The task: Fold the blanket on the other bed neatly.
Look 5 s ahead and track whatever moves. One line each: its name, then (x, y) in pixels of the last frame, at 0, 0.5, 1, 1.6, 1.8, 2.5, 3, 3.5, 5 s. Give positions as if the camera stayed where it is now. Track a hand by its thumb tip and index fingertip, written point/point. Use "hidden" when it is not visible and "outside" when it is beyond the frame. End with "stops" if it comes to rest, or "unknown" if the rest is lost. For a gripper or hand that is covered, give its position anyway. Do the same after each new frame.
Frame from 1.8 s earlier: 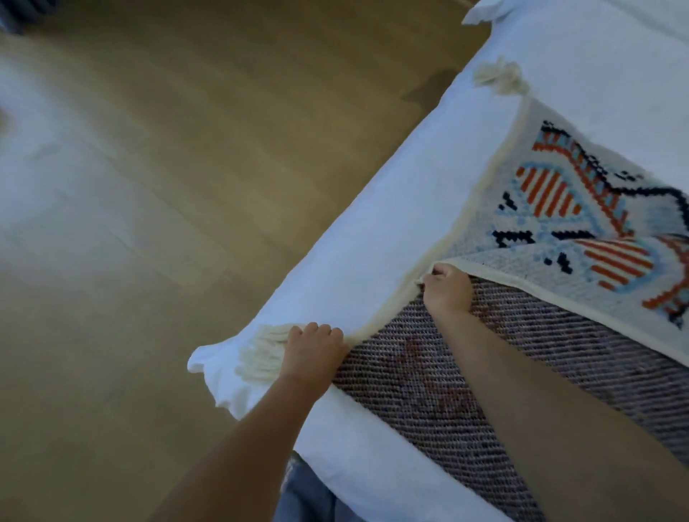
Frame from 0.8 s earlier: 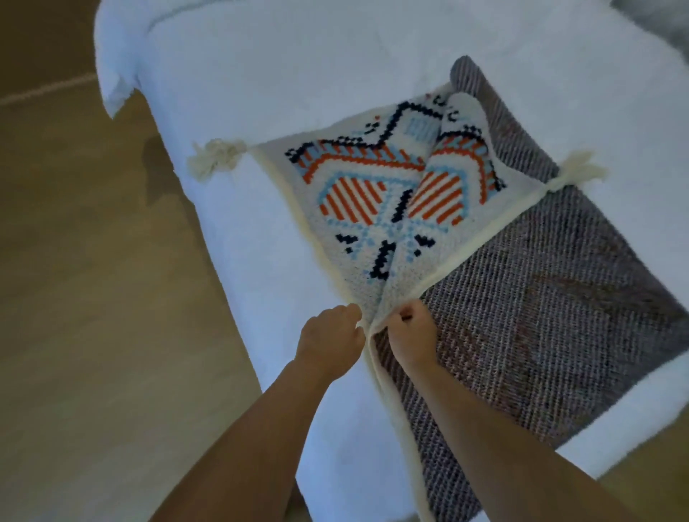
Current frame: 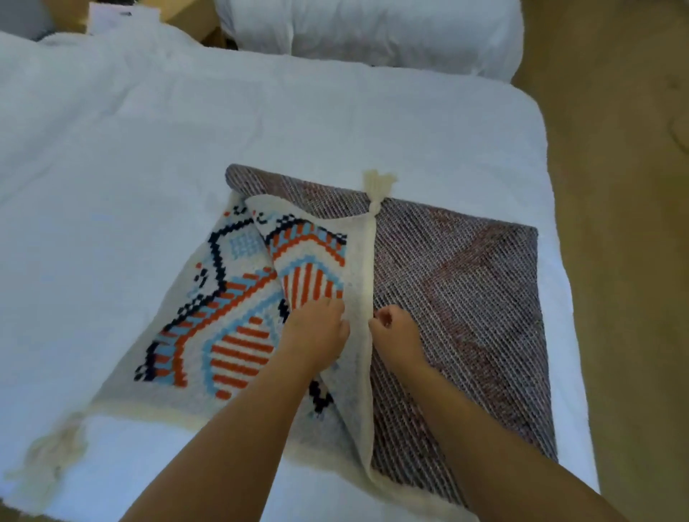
patterned knit blanket with tassels: (377, 301) (375, 273) (308, 301) (268, 321) (281, 318) (267, 329) (314, 324) (373, 315) (289, 308)
left hand: (348, 307)/(341, 301) (338, 230)/(329, 230) (170, 277)/(170, 284) (127, 384)/(121, 374) (115, 391)/(110, 391) (46, 454)/(65, 429) (231, 426)/(245, 407) (531, 425)/(517, 406) (290, 244)/(289, 253)
right hand: (371, 319)/(376, 326) (341, 239)/(337, 238) (168, 313)/(161, 320) (126, 428)/(137, 401) (181, 472)/(183, 439) (126, 457)/(137, 428) (308, 477)/(320, 451) (542, 504)/(570, 499) (212, 365)/(229, 353)

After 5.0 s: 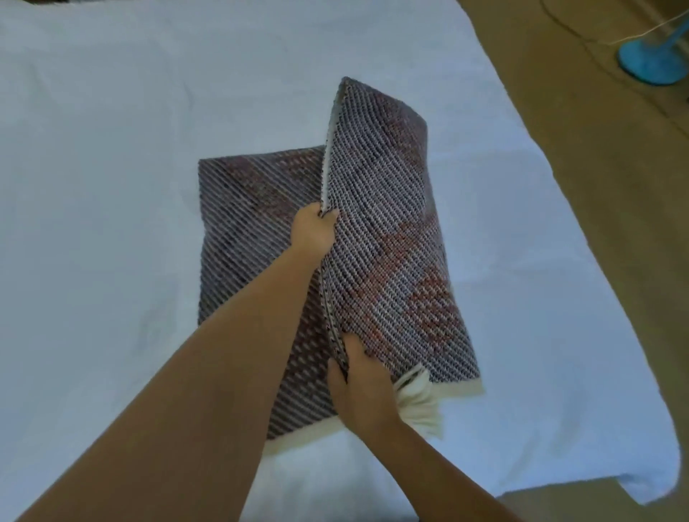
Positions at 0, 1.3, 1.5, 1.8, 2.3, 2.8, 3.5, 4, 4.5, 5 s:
patterned knit blanket with tassels: (371, 269) (277, 288) (281, 285) (294, 274) (296, 266) (298, 250) (287, 289) (289, 357) (305, 365) (308, 366)
left hand: (334, 209)/(340, 217) (203, 306)/(207, 306) (206, 300)/(207, 306) (213, 279)/(211, 286) (229, 183)/(205, 186) (246, 161)/(236, 165) (197, 206)/(185, 201) (171, 394)/(177, 392) (214, 472)/(216, 451) (306, 347)/(277, 305)
right hand: (330, 351)/(334, 334) (162, 447)/(185, 404) (185, 411)/(199, 381) (208, 369)/(216, 340) (282, 200)/(287, 193) (318, 172)/(346, 147) (363, 197)/(367, 186) (400, 349)/(380, 304) (421, 421)/(399, 375) (320, 338)/(320, 292)

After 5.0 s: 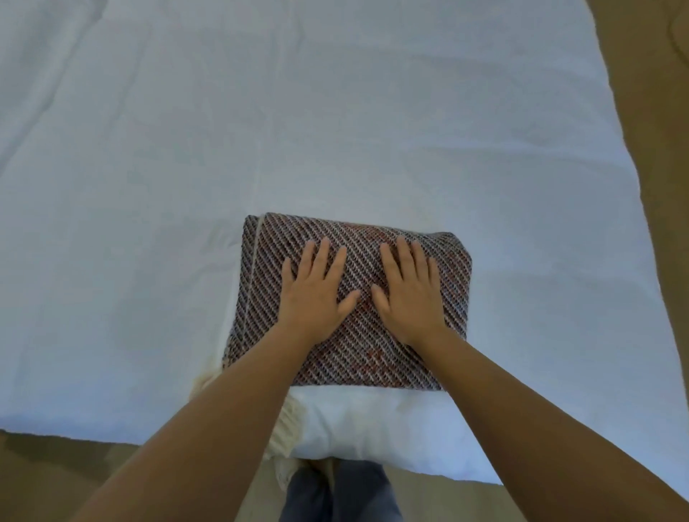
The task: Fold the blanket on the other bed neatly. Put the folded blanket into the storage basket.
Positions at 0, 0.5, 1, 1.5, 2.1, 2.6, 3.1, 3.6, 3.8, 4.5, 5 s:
patterned knit blanket with tassels: (355, 303) (354, 295) (351, 295) (350, 293) (349, 293) (349, 297) (354, 295) (344, 297) (348, 299) outside hidden
left hand: (359, 285)/(341, 240) (360, 279)/(329, 233) (431, 258)/(411, 221) (434, 270)/(404, 230) (433, 306)/(402, 245) (443, 320)/(416, 255) (346, 291)/(318, 251) (305, 288)/(254, 263) (299, 282)/(290, 286) (668, 519)/(637, 474) unknown
right hand: (373, 281)/(384, 240) (390, 266)/(394, 236) (455, 225)/(441, 233) (447, 234)/(446, 219) (446, 231)/(434, 224) (452, 234)/(442, 212) (386, 288)/(396, 254) (397, 290)/(458, 280) (409, 291)/(443, 296) outside unknown

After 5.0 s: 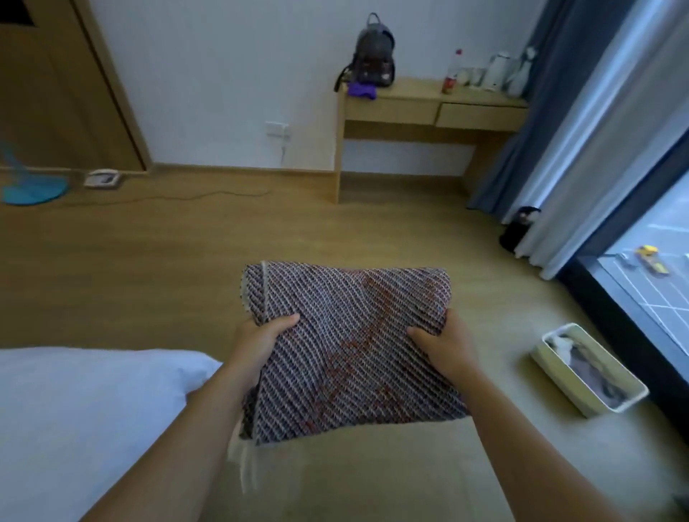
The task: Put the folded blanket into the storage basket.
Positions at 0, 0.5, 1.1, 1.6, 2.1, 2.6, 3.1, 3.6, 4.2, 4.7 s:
patterned knit blanket with tassels: (350, 347) (525, 277) (652, 269) outside (670, 342) (610, 356) (590, 354) (581, 362) (582, 359) (574, 368)
left hand: (300, 311)/(288, 311) (503, 235)/(491, 237) (639, 230)/(617, 232) (665, 266)/(651, 269) (642, 316)/(637, 316) (590, 330)/(584, 330) (578, 347)/(584, 328) (560, 362)/(577, 344) (567, 356)/(582, 346) (561, 371)/(587, 358)
right hand: (407, 324)/(424, 310) (583, 284)/(607, 285) outside outside outside (646, 378)/(652, 384) (605, 380)/(635, 385) (579, 388)/(607, 372) (585, 374)/(604, 365) (563, 379)/(591, 363)

